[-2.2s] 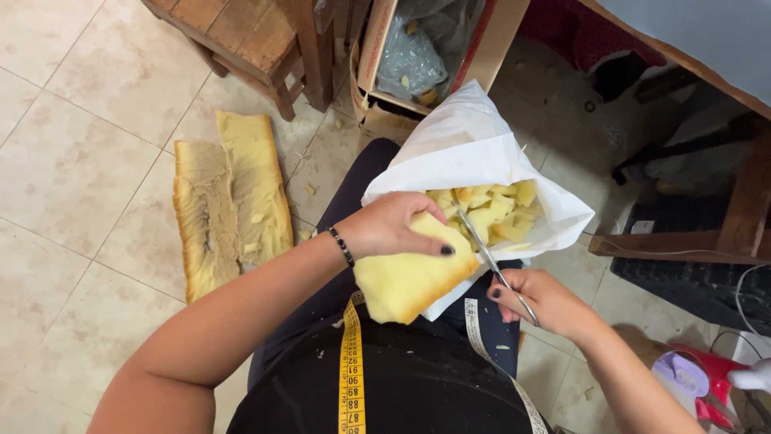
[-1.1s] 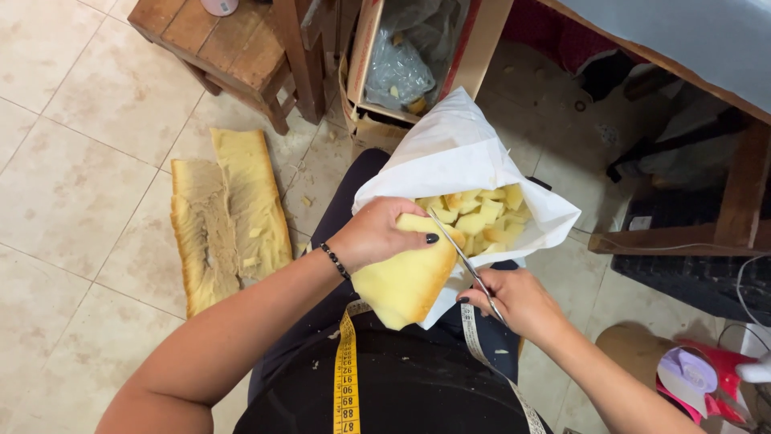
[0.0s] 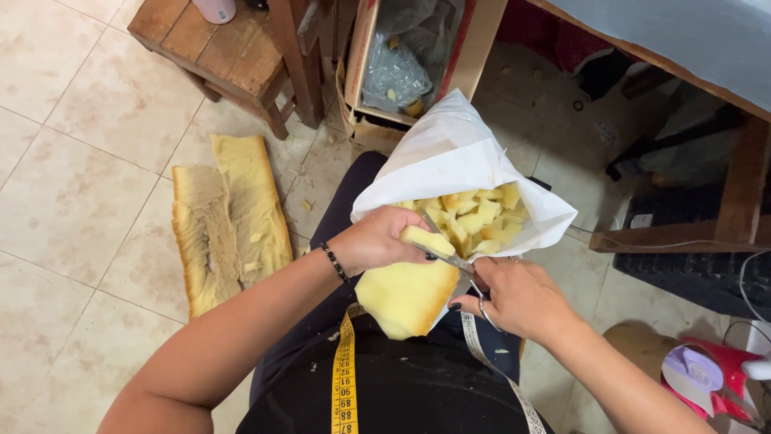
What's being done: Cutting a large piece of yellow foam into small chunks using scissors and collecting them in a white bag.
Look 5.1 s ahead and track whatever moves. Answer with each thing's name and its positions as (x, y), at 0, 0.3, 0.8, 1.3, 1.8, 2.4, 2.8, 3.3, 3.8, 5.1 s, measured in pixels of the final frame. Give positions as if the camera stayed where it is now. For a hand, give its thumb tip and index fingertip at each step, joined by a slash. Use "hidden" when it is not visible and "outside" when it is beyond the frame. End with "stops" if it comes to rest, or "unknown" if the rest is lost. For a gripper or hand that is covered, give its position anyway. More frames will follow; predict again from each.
yellow foam block: (408, 287) (409, 281) (410, 296) (412, 293) (422, 274) (418, 268) (415, 277) (425, 273) (415, 272) (450, 305)
metal scissors: (461, 265) (463, 261) (478, 278) (478, 312) (467, 266) (478, 262) (481, 273) (476, 268) (479, 272) (510, 256)
left hand: (432, 254)/(436, 238) (436, 246)/(436, 232) (438, 272)/(431, 244) (437, 277)/(431, 249) (454, 241)/(446, 223) (450, 241)/(438, 220) (439, 255)/(434, 229) (462, 255)/(453, 212) (429, 241)/(422, 209) (467, 283)/(501, 227)
right hand: (452, 304)/(487, 291) (458, 291)/(489, 296) (484, 304)/(491, 322) (473, 337)/(482, 330) (459, 299)/(490, 298) (473, 295)/(494, 307) (477, 314)/(502, 300) (469, 305)/(505, 306) (470, 301)/(493, 319) (560, 261)/(524, 313)

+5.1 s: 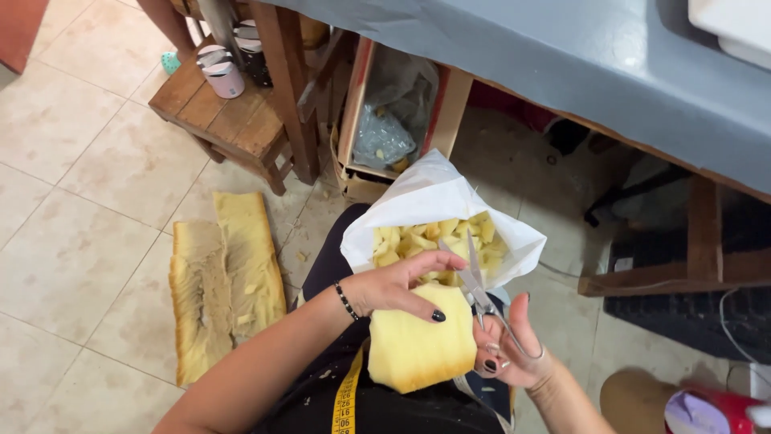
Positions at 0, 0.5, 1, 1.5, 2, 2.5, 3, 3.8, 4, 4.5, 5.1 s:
yellow foam block: (422, 340) (419, 319) (391, 320) (428, 349) (432, 331) (424, 316) (406, 317) (404, 297) (407, 299) (418, 295) (409, 283)
metal scissors: (479, 295) (512, 314) (490, 283) (471, 271) (499, 297) (542, 304) (502, 277) (511, 254) (500, 247) (473, 271) (512, 238)
white bag: (440, 228) (440, 228) (440, 228) (440, 228) (440, 228) (447, 224) (456, 221) (447, 234) stops
left hand: (436, 317)/(465, 266) (427, 289)/(439, 241) (400, 287)/(420, 260) (442, 311)/(470, 280) (448, 313)/(460, 246) (450, 301)/(460, 226) (422, 296)/(469, 227) (429, 281)/(436, 248) (441, 296)/(445, 256) (443, 291)/(445, 247) (395, 292)/(404, 270)
right hand: (524, 297)/(497, 350) (562, 327)/(521, 370) (484, 314)/(472, 285) (482, 285)/(440, 284) (490, 310)/(492, 277) (515, 330)/(516, 315) (474, 283)/(490, 250) (499, 276)/(502, 272) (485, 268)/(497, 270) (456, 295)/(458, 273) (498, 264)/(474, 267)

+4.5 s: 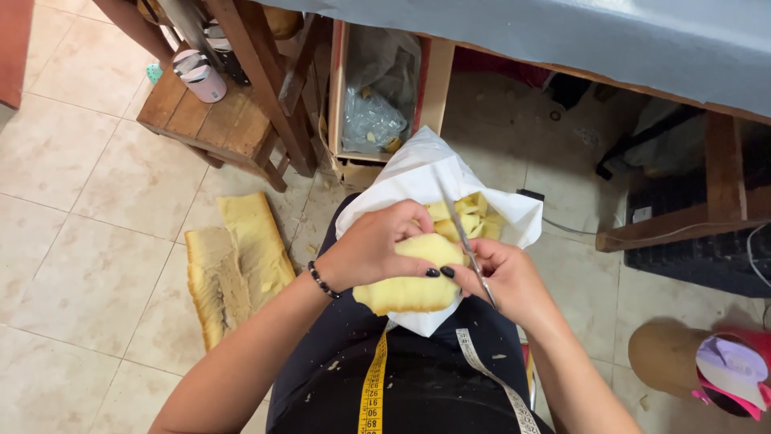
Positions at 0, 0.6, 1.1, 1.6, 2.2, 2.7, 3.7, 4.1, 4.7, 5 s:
yellow foam block: (411, 276) (397, 266) (450, 257) (464, 211) (403, 222) (397, 255) (385, 318) (437, 299) (468, 279) (454, 294)
metal scissors: (466, 245) (500, 206) (519, 193) (555, 294) (512, 280) (482, 207) (498, 196) (519, 197) (614, 231) (575, 271)
white bag: (436, 210) (436, 210) (436, 210) (436, 210) (436, 210) (443, 208) (412, 218) (410, 213) (423, 213) (428, 211)
left hand: (432, 270)/(432, 225) (382, 277)/(391, 254) (418, 247)/(437, 222) (426, 213)/(460, 196) (373, 221)/(410, 200) (360, 248)/(396, 234) (350, 327)/(380, 291) (408, 304)/(457, 254) (453, 270)/(473, 216) (440, 281)/(457, 231)
right hand: (451, 271)/(452, 248) (487, 235)/(466, 241) (530, 219)/(491, 241) (534, 298)/(537, 293) (510, 316)/(512, 311) (482, 250)/(488, 239) (488, 225)/(482, 212) (496, 235)/(484, 222) (595, 259)/(568, 255) (558, 299)/(544, 302)

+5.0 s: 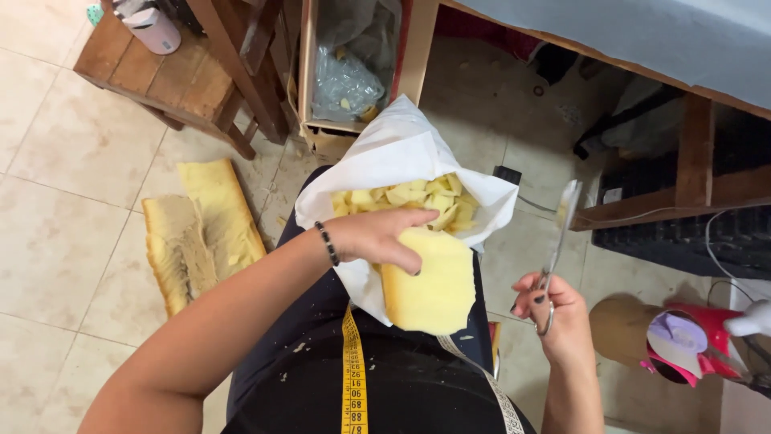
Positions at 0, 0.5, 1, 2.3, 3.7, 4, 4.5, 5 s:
yellow foam block: (430, 282) (412, 292) (383, 276) (377, 247) (376, 255) (373, 254) (379, 284) (384, 264)
metal scissors: (553, 259) (469, 277) (462, 263) (432, 280) (433, 283) (433, 266) (428, 282) (441, 259)
left hand: (416, 269)/(436, 215) (384, 277)/(414, 266) (358, 276)/(385, 238) (373, 259)/(352, 223) (365, 253)/(352, 222) (356, 247)/(349, 223) (370, 260)/(377, 231) (373, 245)/(365, 215)
right hand: (535, 287)/(520, 289) (482, 323)/(480, 335) (462, 299)/(458, 322) (419, 302)/(431, 322) (420, 300)/(437, 319) (433, 298)/(447, 316) (411, 313)/(431, 293) (442, 289)/(459, 316)

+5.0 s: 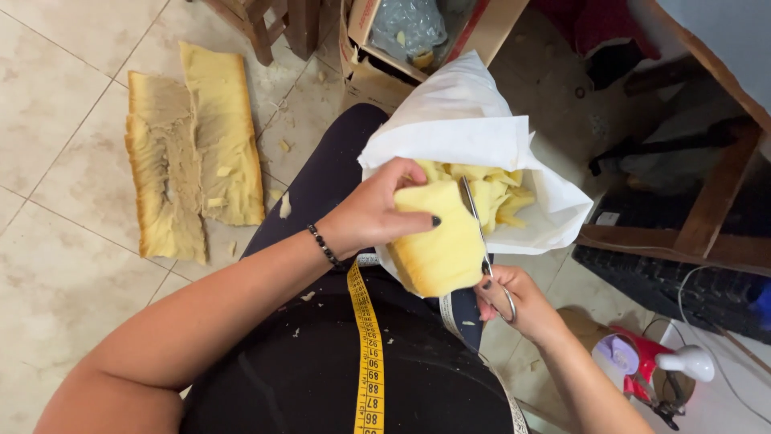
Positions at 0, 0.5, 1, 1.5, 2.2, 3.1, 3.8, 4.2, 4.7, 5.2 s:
yellow foam block: (437, 239) (425, 248) (418, 241) (415, 258) (415, 243) (424, 241) stops
metal scissors: (483, 247) (474, 254) (475, 239) (473, 261) (484, 244) (477, 245) (475, 256) (473, 241) (485, 238) (476, 256)
left hand: (436, 217)/(427, 178) (440, 214)/(439, 184) (427, 214)/(424, 177) (433, 229)/(436, 201) (426, 206)/(426, 196) (425, 224)/(419, 187) (422, 228)/(426, 191) (430, 213)/(425, 183) (416, 226)/(423, 182) (430, 239)/(429, 201)
right hand: (477, 278)/(484, 308) (450, 282)/(467, 279) (465, 271)/(476, 295) (452, 282)/(471, 281) (477, 274)/(479, 290) (464, 269)/(481, 287) (462, 294)/(481, 279) (459, 270)/(480, 282) (476, 268)/(481, 278) (462, 304)/(478, 271)

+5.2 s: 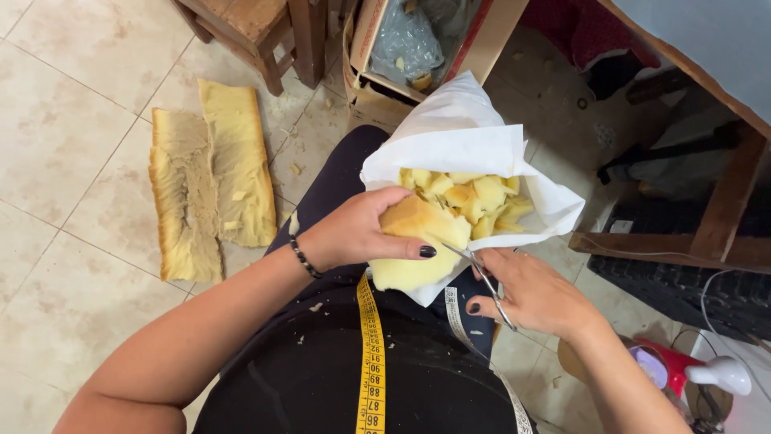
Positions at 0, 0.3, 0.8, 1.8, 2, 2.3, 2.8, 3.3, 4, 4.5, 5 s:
yellow foam block: (417, 245) (421, 248) (414, 242) (420, 240) (418, 239) (407, 232) (407, 227) (380, 238) (436, 268) (452, 248) (471, 226)
metal scissors: (475, 262) (470, 256) (473, 241) (460, 244) (464, 238) (475, 245) (454, 244) (480, 226) (500, 247) (517, 207) (561, 244)
left hand: (425, 244)/(425, 210) (431, 232)/(428, 218) (427, 229)/(419, 197) (424, 220)/(416, 196) (424, 221)/(412, 194) (417, 221)/(399, 191) (416, 211)/(398, 189) (393, 238)/(382, 203) (450, 264)/(453, 235) (468, 258)/(478, 223) (502, 219)/(474, 201)
right hand: (463, 309)/(478, 277) (455, 282)/(479, 283) (468, 274)/(485, 291) (453, 274)/(478, 289) (463, 270)/(483, 287) (477, 271)/(481, 282) (450, 270)/(473, 285) (484, 260)/(497, 269) (511, 271)/(507, 306) (519, 233)/(498, 232) (554, 287)/(528, 276)

